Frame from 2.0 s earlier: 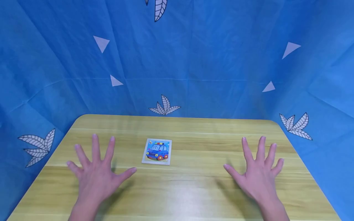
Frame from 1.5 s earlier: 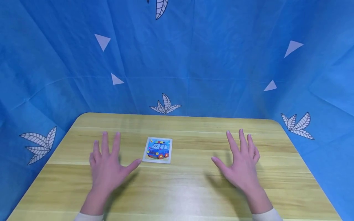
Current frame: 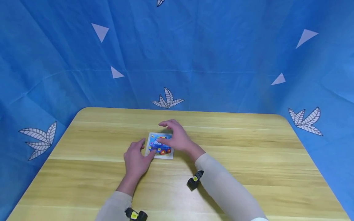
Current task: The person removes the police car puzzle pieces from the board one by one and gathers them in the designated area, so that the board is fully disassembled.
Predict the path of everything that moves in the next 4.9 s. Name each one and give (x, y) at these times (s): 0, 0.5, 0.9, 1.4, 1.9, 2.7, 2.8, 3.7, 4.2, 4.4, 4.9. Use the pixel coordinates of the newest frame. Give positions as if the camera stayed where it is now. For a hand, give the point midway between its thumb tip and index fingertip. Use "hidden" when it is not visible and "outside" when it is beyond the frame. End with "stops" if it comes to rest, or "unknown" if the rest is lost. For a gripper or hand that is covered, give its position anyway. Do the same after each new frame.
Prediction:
right hand: (160, 132) (154, 136) (154, 138) (153, 138) (155, 137) (156, 138) stops

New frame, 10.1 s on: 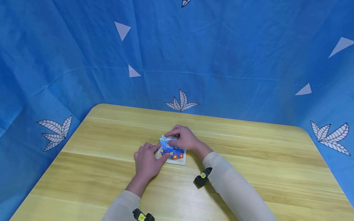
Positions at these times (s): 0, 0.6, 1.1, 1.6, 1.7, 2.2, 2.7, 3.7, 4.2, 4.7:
light blue corner puzzle piece with yellow mark: (164, 140) (163, 141) (164, 140) (171, 139) (173, 138) (187, 140) (198, 142) (200, 143) stops
right hand: (168, 139) (167, 139) (168, 139) (175, 137) (178, 138) (191, 140) (201, 141) (202, 142) (190, 140) (177, 141)

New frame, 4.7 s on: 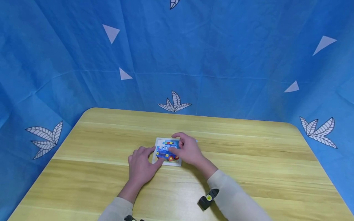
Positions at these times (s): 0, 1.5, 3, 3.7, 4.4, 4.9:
right hand: (172, 142) (171, 146) (166, 146) (166, 146) (171, 143) (172, 144)

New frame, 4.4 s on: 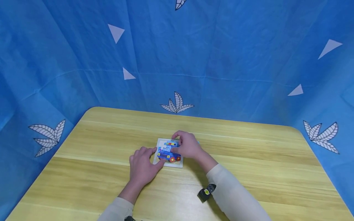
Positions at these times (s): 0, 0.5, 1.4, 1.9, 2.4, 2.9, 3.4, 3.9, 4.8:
puzzle piece with police siren lights: (171, 144) (171, 144) (170, 143) (171, 146) (171, 146) (175, 148) (191, 149) (203, 147) (206, 145)
right hand: (173, 144) (174, 144) (173, 144) (173, 147) (172, 147) (177, 149) (193, 150) (206, 148) (209, 146)

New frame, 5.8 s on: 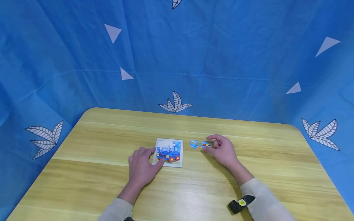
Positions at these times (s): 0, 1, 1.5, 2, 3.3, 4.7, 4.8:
right hand: (205, 143) (177, 145) (178, 147) (178, 148) (179, 147) stops

